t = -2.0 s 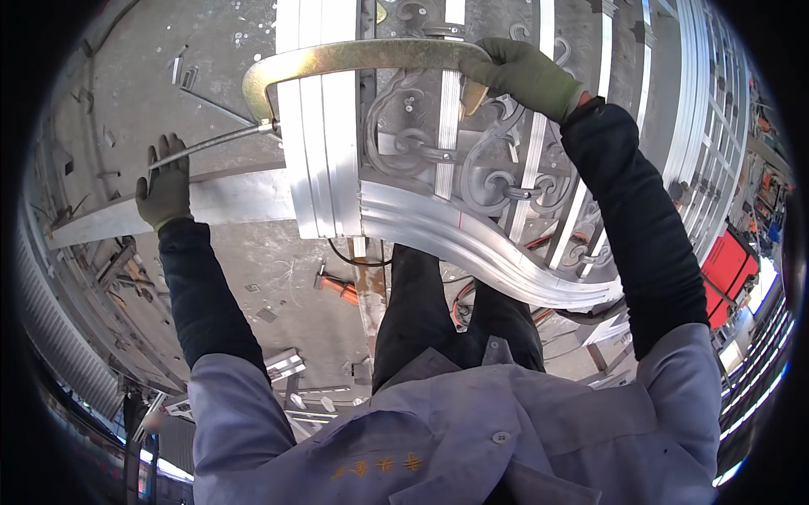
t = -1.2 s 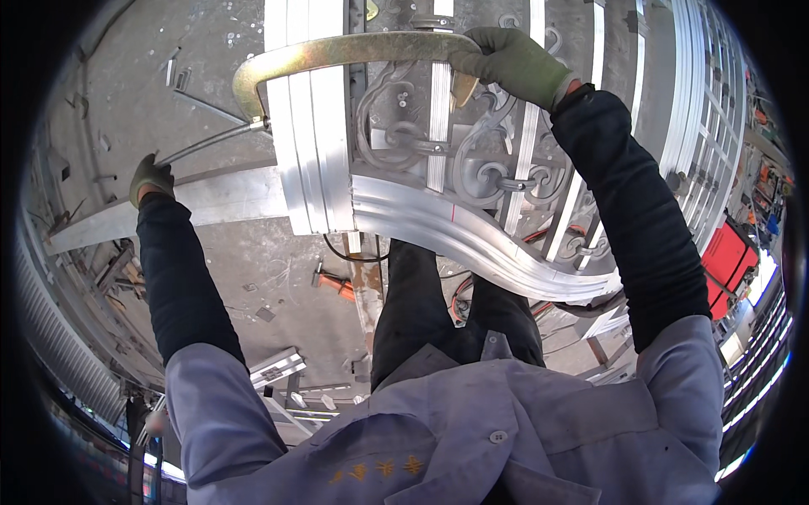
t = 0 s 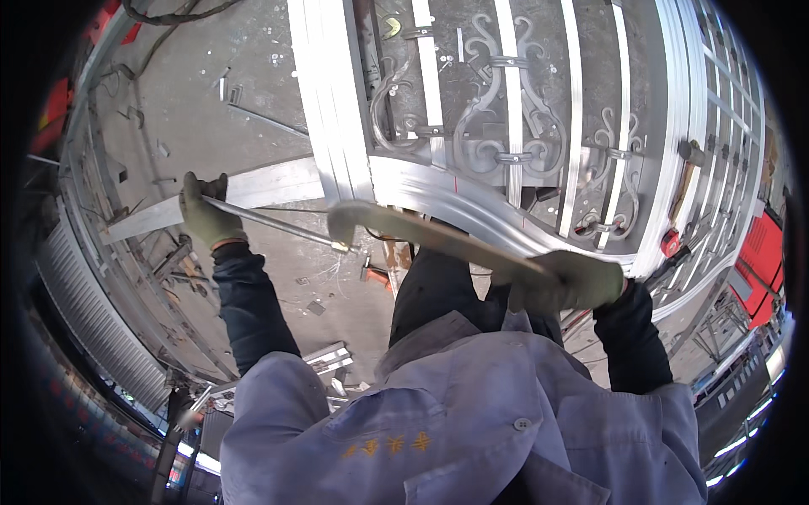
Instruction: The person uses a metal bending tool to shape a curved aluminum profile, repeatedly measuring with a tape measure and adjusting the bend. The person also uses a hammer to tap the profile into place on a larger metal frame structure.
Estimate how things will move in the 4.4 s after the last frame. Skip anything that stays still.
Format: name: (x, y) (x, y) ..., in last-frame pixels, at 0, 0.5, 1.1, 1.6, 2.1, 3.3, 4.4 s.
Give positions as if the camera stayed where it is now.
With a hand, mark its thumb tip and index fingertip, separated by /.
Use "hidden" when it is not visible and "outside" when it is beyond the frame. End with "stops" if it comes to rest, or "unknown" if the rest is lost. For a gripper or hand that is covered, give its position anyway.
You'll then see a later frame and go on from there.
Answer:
large brass-colored C-clamp: (436, 236) (486, 286) (597, 181) (525, 193) (509, 277) (509, 295) (512, 289)
left hand: (189, 177)/(198, 185) (240, 181)/(240, 163) (594, 231)/(587, 206) (512, 206)/(524, 179) (497, 280)/(505, 261) (497, 312)/(499, 289) (497, 305)/(498, 286)
right hand: (526, 302)/(500, 287) (541, 330)/(535, 314) (568, 281)/(584, 238) (674, 154)/(650, 136) (633, 210)/(627, 205) (635, 242)/(624, 239) (627, 242)/(616, 235)

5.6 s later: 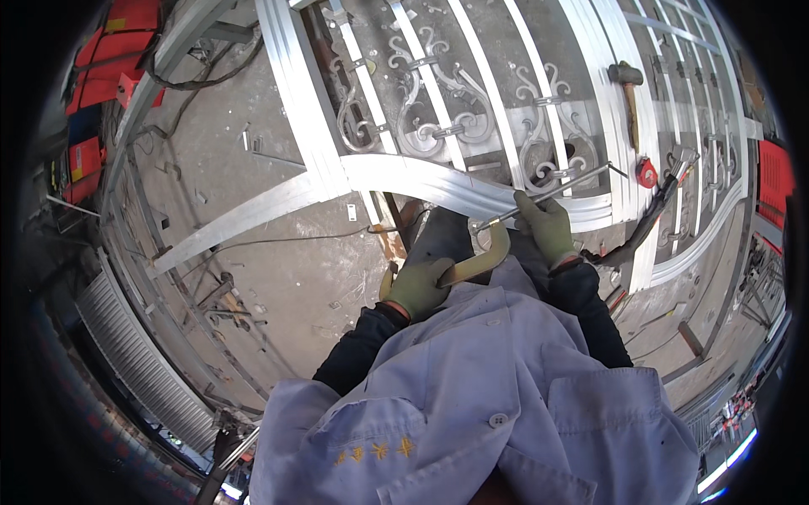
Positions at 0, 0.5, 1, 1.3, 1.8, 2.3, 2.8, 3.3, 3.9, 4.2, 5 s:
large brass-colored C-clamp: (455, 273) (451, 264) (445, 255) (442, 248) (443, 137) (441, 123) (434, 121) (440, 122) (436, 120) (436, 120) (442, 231)
left hand: (447, 281)/(448, 271) (444, 274)/(445, 262) (439, 264)/(439, 253) (437, 253)/(437, 239) (437, 144)/(435, 131) (439, 125)/(435, 115) (434, 132)/(432, 114) (435, 123)/(436, 113) (433, 121)/(435, 114) (431, 123)/(432, 114) (438, 242)/(439, 233)
right hand: (520, 197)/(518, 201) (511, 185)/(510, 194) (507, 174)/(506, 182) (515, 173)/(514, 173) (519, 78)/(507, 83) (525, 62)/(524, 70) (526, 55)/(522, 63) (529, 62)/(524, 69) (532, 54)/(525, 64) (532, 57)/(527, 63) (552, 130)/(549, 143)

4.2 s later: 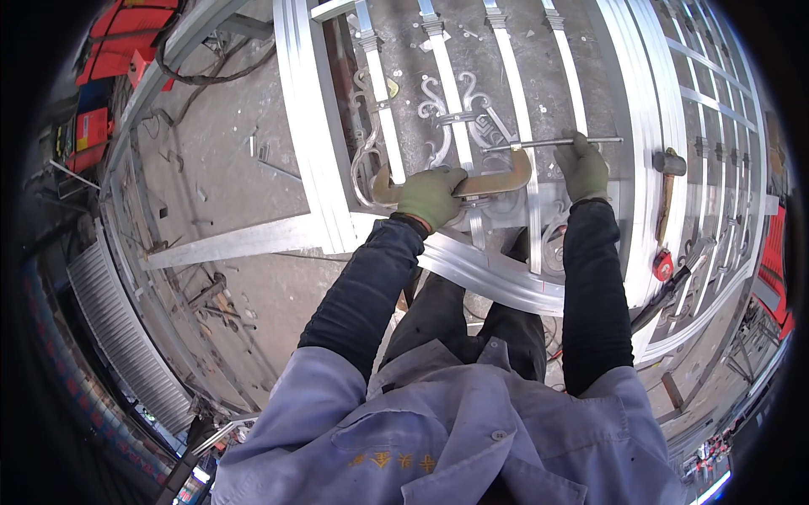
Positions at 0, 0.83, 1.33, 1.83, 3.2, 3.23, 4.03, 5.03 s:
large brass-colored C-clamp: (463, 187) (452, 324) (451, 324) (466, 321) (495, 296) (491, 295) (315, 241) (340, 249)
red tape measure: (662, 265) (662, 265) (662, 265) (662, 265) (510, 347) (505, 348) (510, 124) outside
left hand: (457, 193)/(460, 182) (447, 338)/(449, 327) (449, 340)/(453, 322) (464, 337)/(459, 316) (518, 323)/(507, 311) (515, 322)/(505, 309) (350, 226)/(346, 237) (358, 245)/(354, 253)
right hand: (578, 129)/(571, 131) (587, 234)/(579, 241) (591, 258)/(583, 255) (606, 252)/(610, 251) (504, 302)/(504, 265) (498, 307)/(501, 265) (506, 128)/(505, 126) outside

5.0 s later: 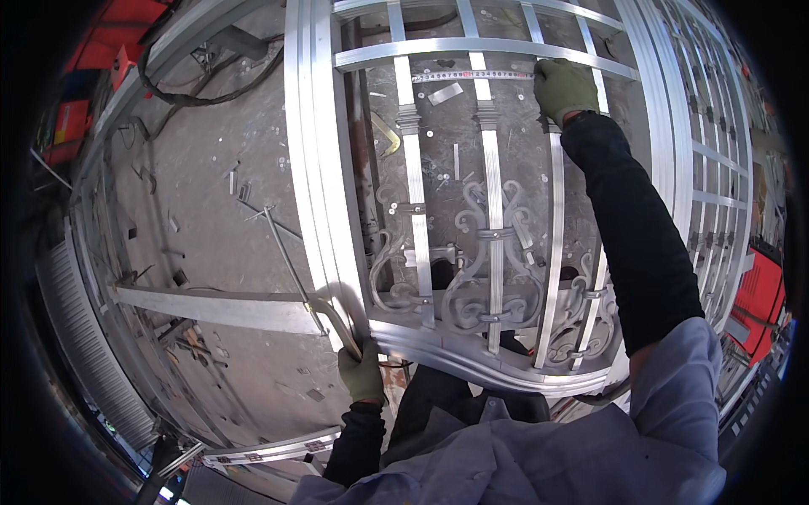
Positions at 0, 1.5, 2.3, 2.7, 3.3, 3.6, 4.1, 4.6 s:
large brass-colored C-clamp: (350, 343) (346, 335) (349, 335) (340, 341) (472, 419) (551, 454) (508, 386) (483, 326)
red tape measure: (541, 78) (548, 273) (544, 274) (589, 298) (651, 321) (659, 328) stops
left hand: (370, 341)/(364, 347) (364, 330)/(360, 335) (365, 331)/(360, 336) (356, 337)/(354, 338) (479, 426)/(467, 421) (548, 454)/(538, 446) (505, 400)/(499, 392) (484, 341)/(482, 331)
right hand: (540, 73)/(540, 69) (549, 267)/(548, 260) (546, 271)/(546, 265) (581, 295)/(591, 271) (666, 304)/(678, 297) (656, 390)/(655, 357) (617, 320)/(603, 313) (587, 268)/(578, 262)

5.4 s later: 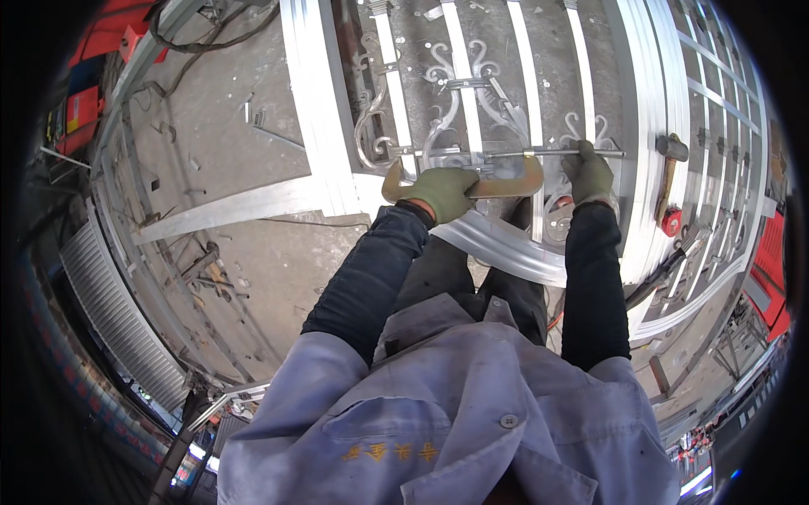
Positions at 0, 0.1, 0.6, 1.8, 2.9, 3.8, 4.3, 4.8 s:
large brass-colored C-clamp: (473, 188) (475, 183) (475, 182) (472, 150) (470, 146) stops
left hand: (472, 200)/(467, 189) (474, 197)/(468, 185) (471, 193)/(469, 183) (470, 160)/(464, 150) (469, 158)/(465, 148) (470, 154)/(467, 145) stops
right hand: (584, 139)/(574, 141) (586, 133)/(577, 135) (588, 127)/(583, 136) (577, 107)/(571, 115) (575, 100)/(571, 109) (575, 103)/(566, 103) (572, 97)/(565, 96) (567, 91)/(557, 89)

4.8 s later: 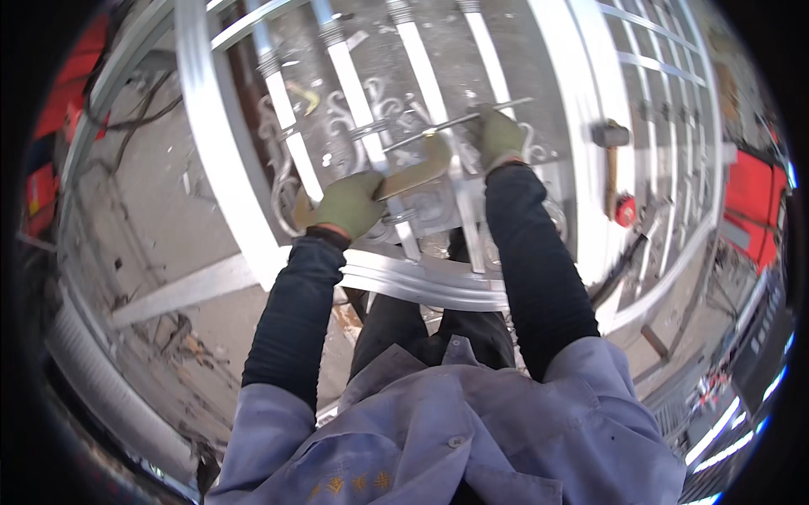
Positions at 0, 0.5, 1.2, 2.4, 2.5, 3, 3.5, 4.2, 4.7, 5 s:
left hand: (384, 198)/(380, 187) (377, 200)/(373, 188) (379, 206)/(375, 199) (382, 213)/(378, 199) (385, 215)/(381, 202) (383, 211)/(378, 195) stops
right hand: (482, 105)/(471, 105) (486, 105)/(482, 112) (492, 123)/(488, 128) (543, 124)/(547, 139) (547, 134)/(552, 151) (541, 108)/(537, 111) (523, 104)/(527, 102) (534, 115)/(529, 109) (534, 120)/(526, 109) (543, 118)/(534, 107)

